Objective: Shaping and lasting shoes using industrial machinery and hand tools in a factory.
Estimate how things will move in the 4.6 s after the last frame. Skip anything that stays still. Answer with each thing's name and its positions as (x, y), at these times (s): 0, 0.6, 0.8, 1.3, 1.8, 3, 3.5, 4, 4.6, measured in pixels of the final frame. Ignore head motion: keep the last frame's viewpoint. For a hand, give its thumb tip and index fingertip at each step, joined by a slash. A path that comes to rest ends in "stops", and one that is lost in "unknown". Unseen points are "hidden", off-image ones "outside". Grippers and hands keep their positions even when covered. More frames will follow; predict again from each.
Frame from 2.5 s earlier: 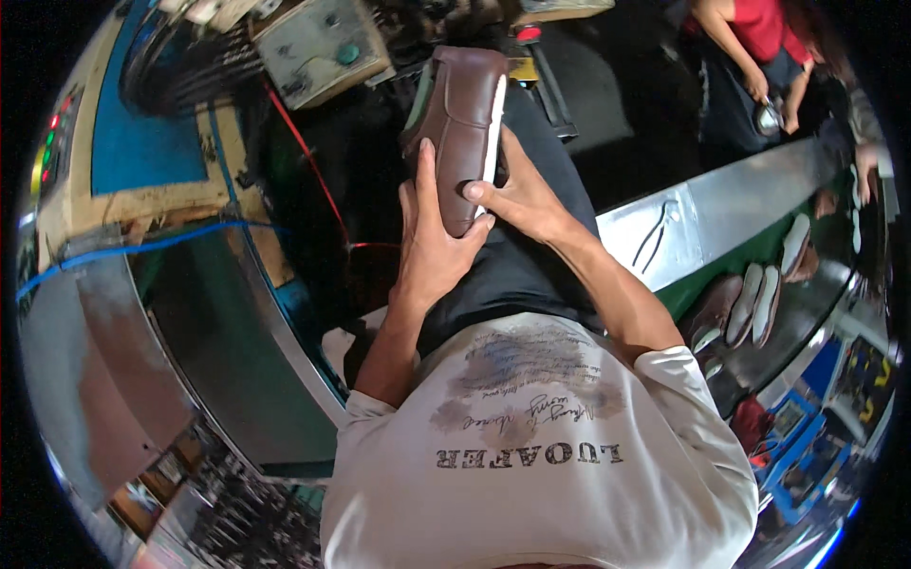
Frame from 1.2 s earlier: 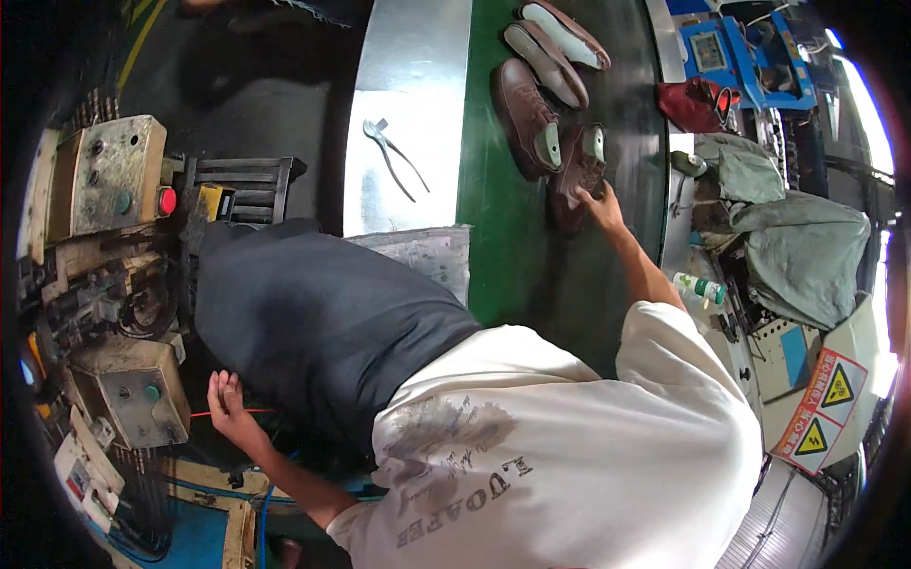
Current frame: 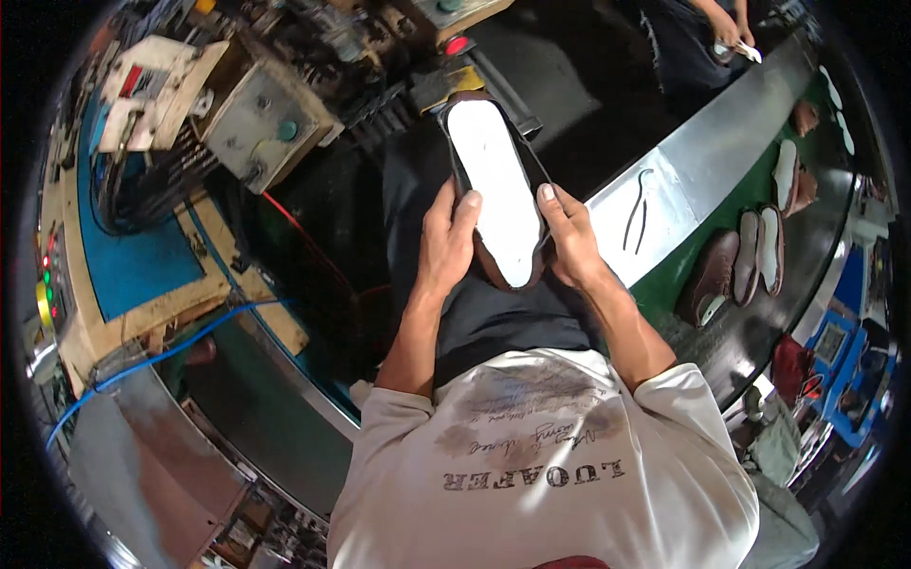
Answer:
brown leather shoe on last: (494, 189) (501, 226) (508, 227) (503, 228) (497, 222) (516, 216) (511, 196) (505, 193) outside
left hand: (472, 199)/(474, 183) (461, 148)/(465, 129) (467, 139)/(467, 131) (481, 159)/(474, 140) (460, 173)/(469, 143) (502, 248)/(500, 219) (466, 151)/(445, 123) (448, 140)/(447, 132) (247, 9)/outside
right hand: (543, 188)/(519, 191) (494, 159)/(493, 129) (491, 137)/(512, 141) (484, 189)/(505, 143) (494, 217)/(490, 128) (519, 285)/(552, 205) (536, 288)/(512, 250) (542, 283)/(511, 249) (436, 74)/(391, 14)

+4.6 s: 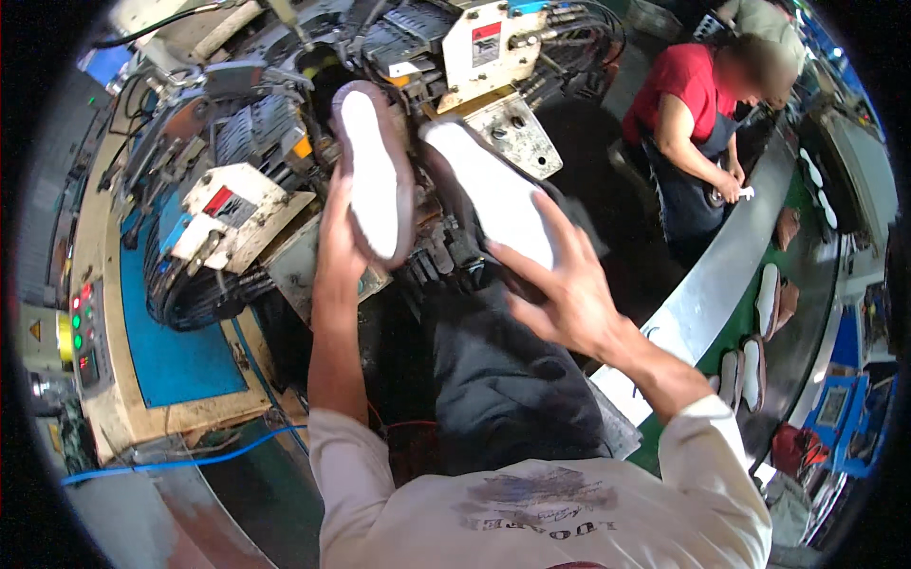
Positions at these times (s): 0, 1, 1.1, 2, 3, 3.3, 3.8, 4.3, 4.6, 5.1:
brown leather shoe on last: (491, 195) (380, 157) (374, 156) (317, 100) hidden hidden hidden hidden hidden hidden
brown leather shoe on last: (374, 171) (408, 399) (419, 394) (438, 317) (517, 374) (515, 375) (507, 381) (518, 379) (514, 381) (504, 385)
metal lasting pliers: (643, 356) (643, 356) (643, 356) (643, 356) (645, 350) (638, 363) (598, 347) (540, 358) (526, 322) (529, 356)
left hand: (345, 172)/(355, 155) (384, 439)/(417, 396) (395, 428)/(423, 390) (416, 340)/(431, 314) (527, 397)/(490, 352) (525, 412)/(487, 365) (514, 414)/(488, 365) (528, 415)/(488, 369) (525, 416)/(485, 371) (521, 420)/(481, 375)
right hand: (520, 298)/(494, 248) (389, 238)/(367, 190) (389, 235)/(364, 187) (331, 146)/(337, 116) (633, 353)/(654, 341) (644, 355)/(636, 342) (579, 370)/(585, 362) (556, 363)/(561, 348) (546, 333)/(548, 317) (557, 366)/(554, 351)

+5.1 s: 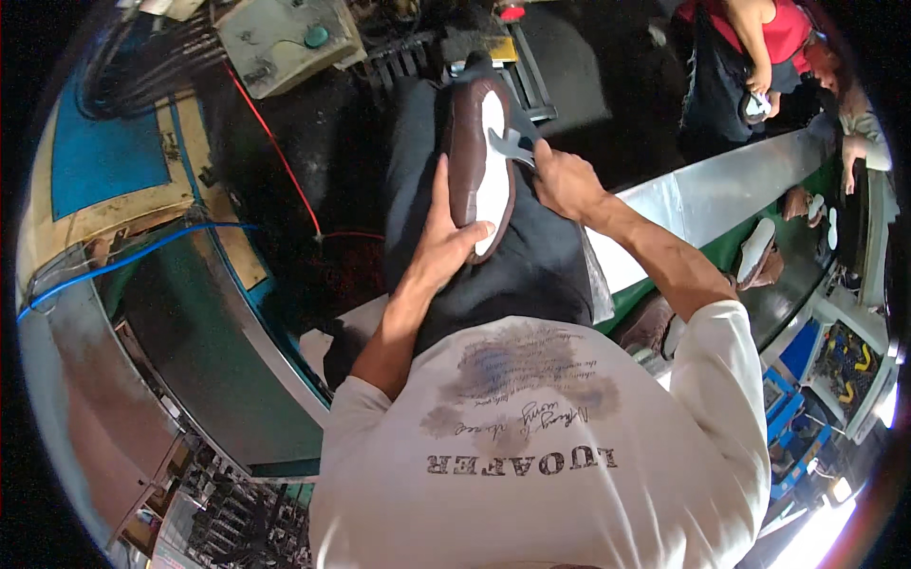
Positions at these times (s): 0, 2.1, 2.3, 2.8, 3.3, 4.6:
brown leather shoe on last: hidden hidden (535, 125) (508, 174) (518, 165) (534, 171)
brown leather shoe on last: (481, 164) (149, 297) stops
metal lasting pliers: (517, 151) (576, 158) (577, 198) (512, 218) (530, 198) (548, 188)
left hand: (489, 228)/(448, 160) (441, 48)/outside (493, 191)/(457, 117) (493, 229)/(459, 155) (485, 207)/(461, 155) (478, 193)/(474, 151)
right hand: (545, 180)/(546, 161) (567, 173)/(572, 193) (574, 227)/(578, 239) (545, 235)/(540, 205) (547, 213)/(551, 202) (553, 218)/(565, 201)

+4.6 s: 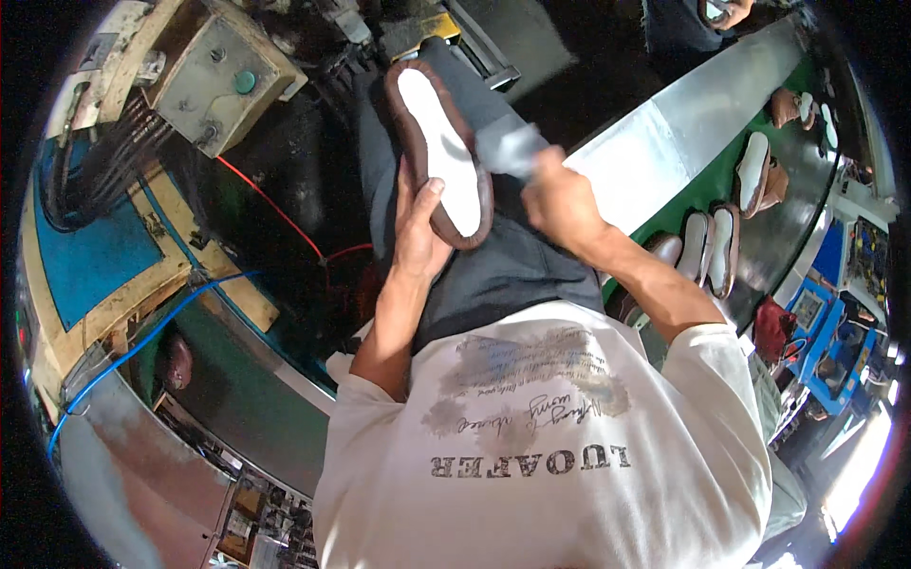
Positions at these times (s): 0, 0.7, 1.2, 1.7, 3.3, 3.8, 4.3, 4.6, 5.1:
brown leather shoe on last: (440, 151) (454, 140) (463, 165) (227, 360) (170, 356) stops
brown leather shoe on last: (655, 260) (655, 260) hidden hidden (499, 154) (523, 184) (514, 178) (512, 178) (514, 161)
metal lasting pliers: (515, 152) (612, 190) (621, 195) (631, 201) stops
left hand: (441, 181)/(429, 138) (481, 223)/(415, 155) (447, 264)/(398, 213) (245, 361)/(230, 358) (471, 108)/(437, 65) (465, 99)/(467, 64) (465, 116)/(467, 78) (453, 130)/(472, 80) (473, 107)/(462, 87)
right hand: (532, 182)/(538, 160) (606, 205)/(620, 195) (476, 82)/(419, 75) (552, 85)/(541, 81) (500, 208)/(520, 137) (521, 102)/(523, 76) (482, 132)/(509, 77) (478, 129)/(498, 81) (483, 124)/(504, 78)

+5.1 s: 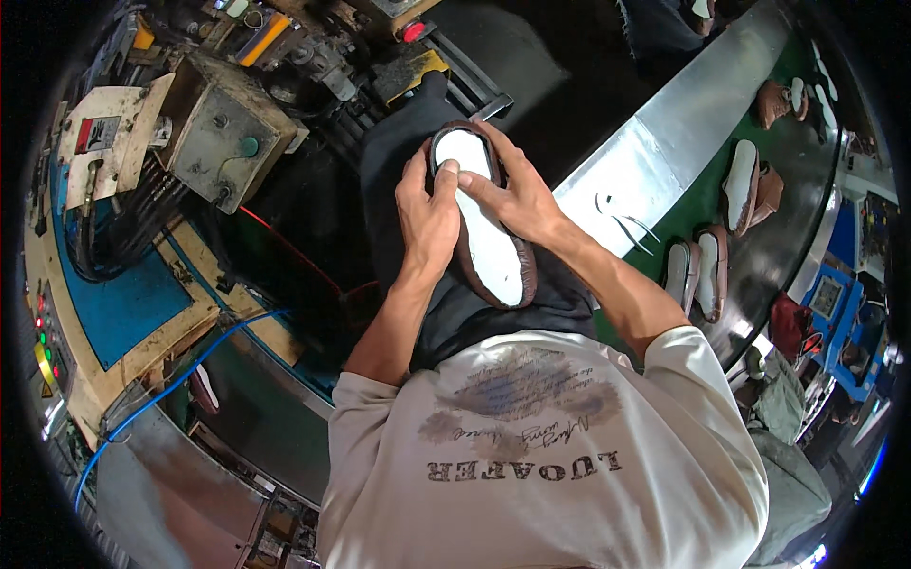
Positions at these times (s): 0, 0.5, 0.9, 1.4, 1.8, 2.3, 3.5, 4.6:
brown leather shoe on last: (484, 216) (489, 216) (484, 218) (431, 205) (391, 219) (227, 7) (213, 4) outside
left hand: (450, 162)/(441, 140) (457, 169)/(442, 143) (469, 169)/(456, 136) (396, 165)/(388, 152) (334, 187)/(336, 181) (376, 123)/(360, 107) (376, 141)/(370, 133) (372, 151)/(369, 139)
right hand: (459, 179)/(479, 126) (469, 174)/(486, 129) (510, 152)/(486, 141) (480, 275)/(434, 238) (462, 267)/(409, 267) (305, 67)/(225, 36) (259, 59)/(206, 40) (170, 10)/(156, 2)

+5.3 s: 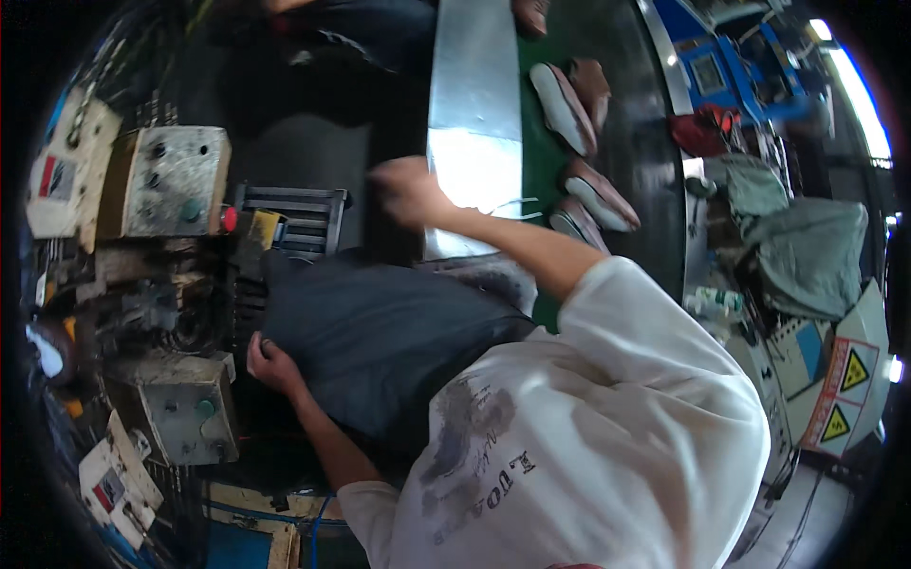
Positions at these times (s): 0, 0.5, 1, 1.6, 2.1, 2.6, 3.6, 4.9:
brown leather shoe on last: (576, 226) (588, 232) (651, 265) (375, 537) (385, 512) (371, 465) (374, 413) (368, 408)
left hand: (263, 343)/(256, 333) (262, 321)/(251, 310) (472, 236)/(425, 201) (322, 350)/(296, 317) (326, 337)/(301, 315) (334, 359)/(309, 321) (340, 330)/(323, 301) (412, 340)/(361, 319)
right hand: (391, 203)/(381, 177) (578, 268)/(593, 233) (484, 204)/(464, 207) (410, 354)/(385, 307) (353, 353)/(314, 304) (374, 357)/(312, 294) (366, 350)/(312, 292) (430, 320)/(404, 284)

